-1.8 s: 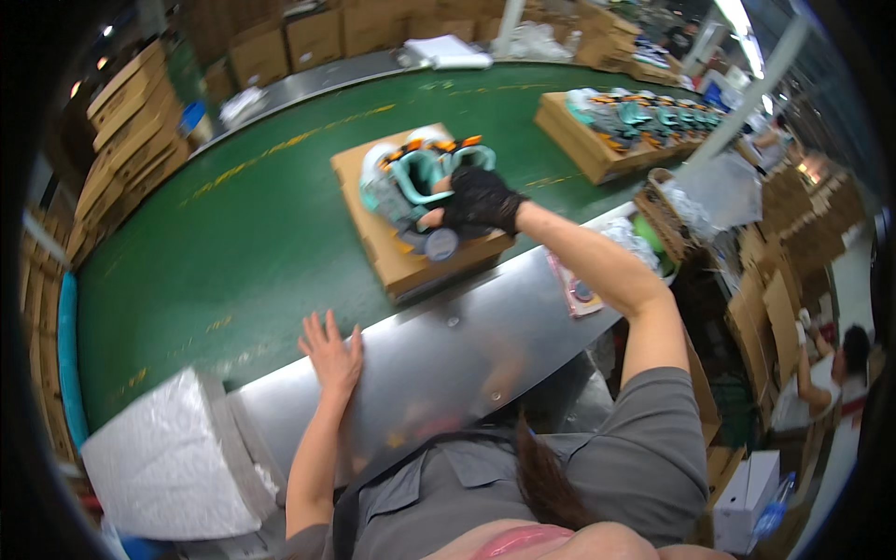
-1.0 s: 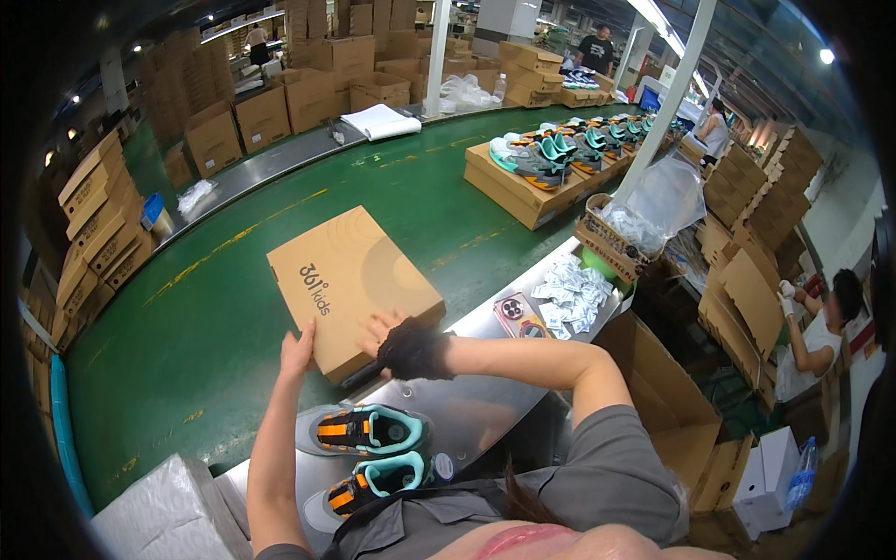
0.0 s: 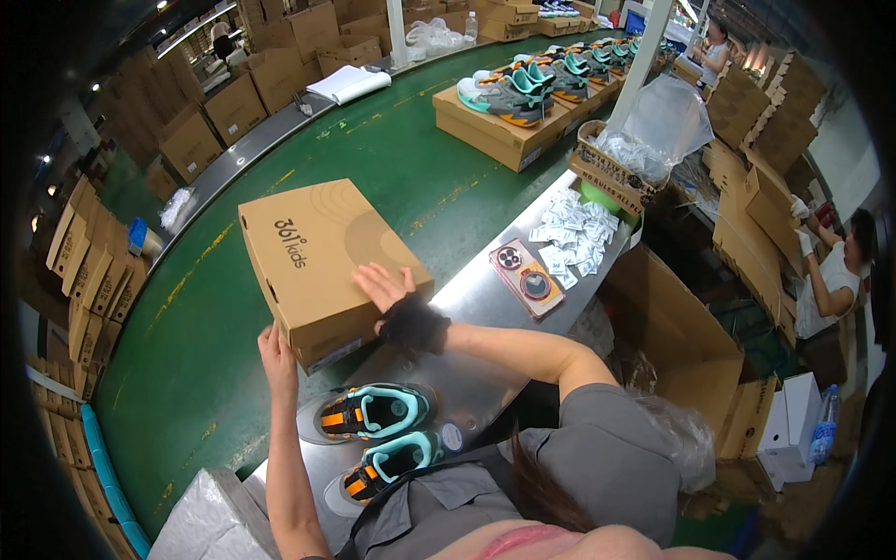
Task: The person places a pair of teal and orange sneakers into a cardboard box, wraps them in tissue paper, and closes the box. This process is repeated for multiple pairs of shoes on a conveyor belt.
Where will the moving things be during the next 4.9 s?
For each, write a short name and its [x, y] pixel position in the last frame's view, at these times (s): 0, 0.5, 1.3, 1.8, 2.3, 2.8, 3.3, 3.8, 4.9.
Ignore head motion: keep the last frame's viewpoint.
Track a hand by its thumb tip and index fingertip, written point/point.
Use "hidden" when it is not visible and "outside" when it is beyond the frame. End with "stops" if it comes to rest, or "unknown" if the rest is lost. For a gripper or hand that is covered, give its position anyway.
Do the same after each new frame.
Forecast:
small white desiccant packet: hidden hidden [531, 228] [466, 218] [345, 342] [339, 342] [332, 343] [323, 345] [323, 345]
left hand: [282, 332]/[280, 318] [277, 323]/[267, 298] [266, 377]/[259, 369] [223, 522]/[211, 524] [245, 546]/[234, 550] [235, 551]/[238, 554] [234, 551]/[238, 554] [232, 552]/[234, 553] [145, 552]/[143, 544]
right hand: [382, 323]/[357, 275] [416, 205]/[411, 188] [528, 238]/[527, 234] [464, 212]/[467, 202] [336, 345]/[327, 326] [332, 370]/[339, 356] [327, 372]/[324, 357] [358, 205]/[361, 165] [437, 303]/[465, 247]

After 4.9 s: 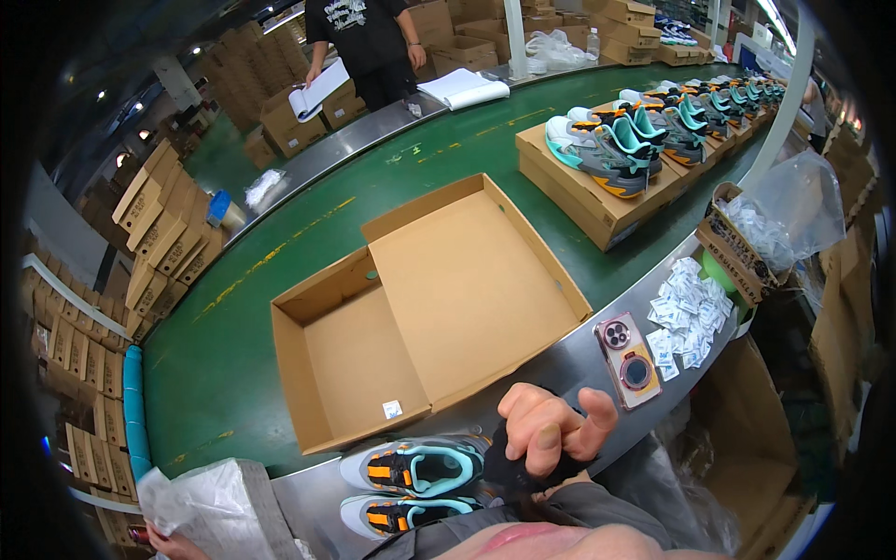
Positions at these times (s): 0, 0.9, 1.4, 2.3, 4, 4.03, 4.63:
teal and orange sneaker: [406, 515] [406, 515] [406, 515] [406, 515] [412, 502] [407, 506] [291, 376]
white patterned tissue paper sheet: [203, 507] [345, 324] [443, 272] [450, 268] [376, 327] [370, 331] [262, 369]
left hand: [144, 512]/[144, 504] [318, 335]/[316, 314] [364, 386]/[348, 333] [262, 419]/[277, 421] [292, 417]/[294, 424] [291, 418]/[294, 426] [267, 436]/[261, 436]
right hand: [532, 439]/[589, 385] [383, 420]/[397, 329] [536, 304]/[527, 293] [569, 283]/[644, 259] [462, 499]/[454, 493] [457, 503]/[451, 496] [305, 367]/[308, 358]

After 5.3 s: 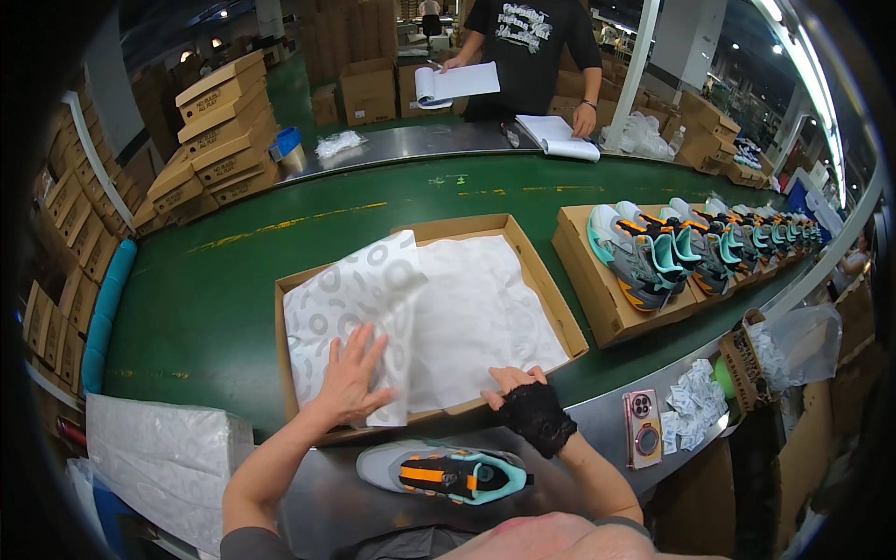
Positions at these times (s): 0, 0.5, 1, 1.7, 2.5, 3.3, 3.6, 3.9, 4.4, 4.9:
teal and orange sneaker: [442, 473] [442, 473] [447, 491] [361, 350] hidden hidden hidden hidden hidden hidden
361° kids cardboard shoebox: [423, 329] [429, 324] [429, 324] [425, 328] [446, 384] [485, 415] [484, 397] [484, 397] [503, 399] [495, 393]
white patterned tissue paper sheet: [413, 325] [431, 321] [431, 321] [431, 321] hidden hidden hidden hidden hidden hidden
left hand: [390, 387]/[372, 338] [393, 439]/[377, 384] [417, 509]/[412, 463] [361, 344]/[364, 355] [317, 448]/[325, 452] [360, 345]/[366, 344] [390, 392]/[409, 389] [390, 396]/[414, 392] unknown
right hand: [488, 397]/[495, 374] [524, 427]/[529, 414] [480, 456]/[468, 458] [435, 414]/[433, 398] [542, 447]/[527, 422] [581, 469]/[572, 464] [572, 451]/[563, 443] [573, 451]/[565, 442] [580, 451]/[569, 442] [583, 448]/[575, 439]

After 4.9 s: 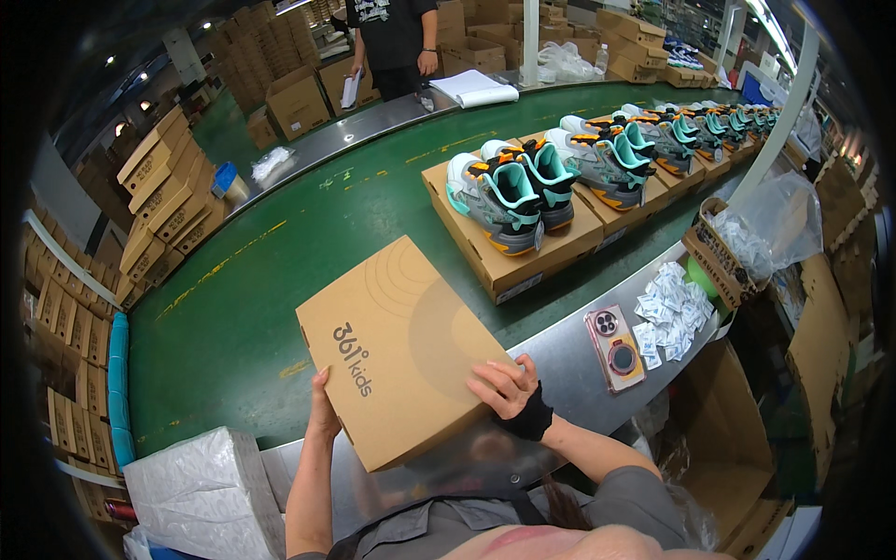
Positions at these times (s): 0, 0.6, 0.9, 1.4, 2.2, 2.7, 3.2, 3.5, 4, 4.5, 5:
361° kids cardboard shoebox: [400, 351] [408, 357] [415, 359] [421, 357] [425, 352] [424, 358] [184, 472] outside hidden hidden hidden
teal and orange sneaker: [494, 202] [494, 202] [494, 202] [494, 202] [494, 202] [494, 202] [494, 202] [494, 202] [469, 214] [447, 481] [460, 498]
teal and orange sneaker: [538, 183] [538, 183] [538, 183] [538, 183] [538, 183] [538, 183] [538, 183] [538, 183] [515, 180] [442, 426] [423, 446]
left hand: [323, 371]/[348, 363] [326, 371]/[352, 363] [332, 371]/[357, 362] [338, 372]/[363, 363] [344, 370]/[369, 361] [339, 379]/[364, 369] [175, 500]/[182, 482] outside [193, 515]/[184, 513] [361, 381]/[351, 360] [415, 388]/[408, 393]
right hand: [490, 391]/[473, 383] [500, 401]/[483, 391] [507, 407]/[488, 396] [513, 406]/[495, 396] [523, 404]/[505, 394] [529, 401]/[512, 392] [542, 302]/[544, 269] [515, 240]/[522, 201] [494, 245]/[500, 212] [516, 473]/[509, 463] [497, 297]/[483, 267]

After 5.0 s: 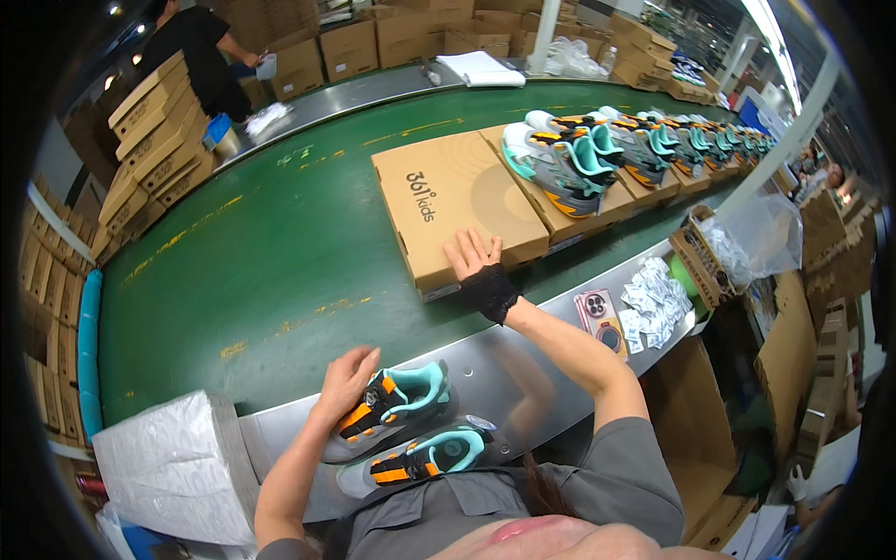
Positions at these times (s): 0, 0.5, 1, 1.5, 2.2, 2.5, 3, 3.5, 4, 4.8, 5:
361° kids cardboard shoebox: [456, 210] [403, 255] [375, 262] stops
white patterned tissue paper sheet: hidden hidden hidden hidden hidden [182, 468] [174, 465] [185, 396] [269, 285] [409, 233] [401, 242]
small white desiccant packet: hidden hidden hidden hidden hidden hidden [616, 320] [595, 282] hidden hidden hidden
smartphone in pink case: [602, 326] [602, 326] [587, 326] [511, 385] stops
left hand: [373, 352]/[367, 357] [356, 365]/[344, 361] [468, 295]/[458, 198] [263, 349]/[248, 325] [214, 458]/[195, 457] [203, 459]/[203, 461] [134, 490]/[134, 491] [124, 354]/[127, 341] [303, 173]/[305, 163] [238, 348]/[244, 350] [236, 355]/[238, 351]
right hand: [458, 272]/[447, 243] [538, 259]/[541, 246] [573, 330]/[594, 306] [518, 369]/[527, 343] [610, 307]/[618, 297] [604, 310]/[605, 306] [613, 327]/[620, 318] [603, 292]/[607, 286] [355, 254]/[361, 230] [598, 199]/[620, 176] [456, 403]/[445, 384]

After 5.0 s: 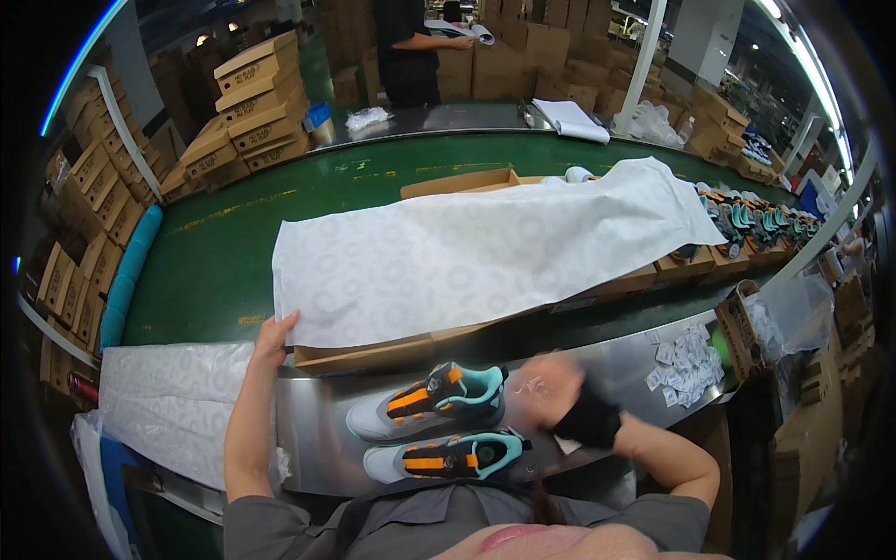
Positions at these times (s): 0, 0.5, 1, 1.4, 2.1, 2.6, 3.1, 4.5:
teal and orange sneaker: [444, 459] [386, 393] [344, 306] hidden hidden hidden hidden hidden
teal and orange sneaker: [427, 403] [427, 403] [427, 403] [427, 403] [412, 425] [326, 268] hidden hidden
361° kids cardboard shoebox: [431, 343] [431, 343] [431, 343] [431, 343] [431, 343] [431, 343] [352, 265] [179, 541]
white patterned tissue paper sheet: [483, 259] [451, 257] [444, 243] [431, 268] [416, 271] [416, 271] [416, 271] hidden
smartphone in pink case: [566, 437] [566, 437] [566, 437] [566, 437] [566, 437] [566, 437] [566, 437] [571, 402]
left hand: [296, 312]/[297, 311] [276, 306]/[277, 304] [318, 278]/[316, 271] [379, 319]/[369, 301] [407, 454]/[403, 398] [309, 258]/[329, 267] [262, 287]/[276, 286] [175, 524]/[170, 518]
right hand: [517, 410]/[512, 388] [444, 418]/[453, 389] [328, 311]/[331, 298] [443, 316]/[456, 290] [433, 451]/[427, 398] [417, 371]/[421, 357] [428, 311]/[409, 283] [552, 413]/[573, 382]

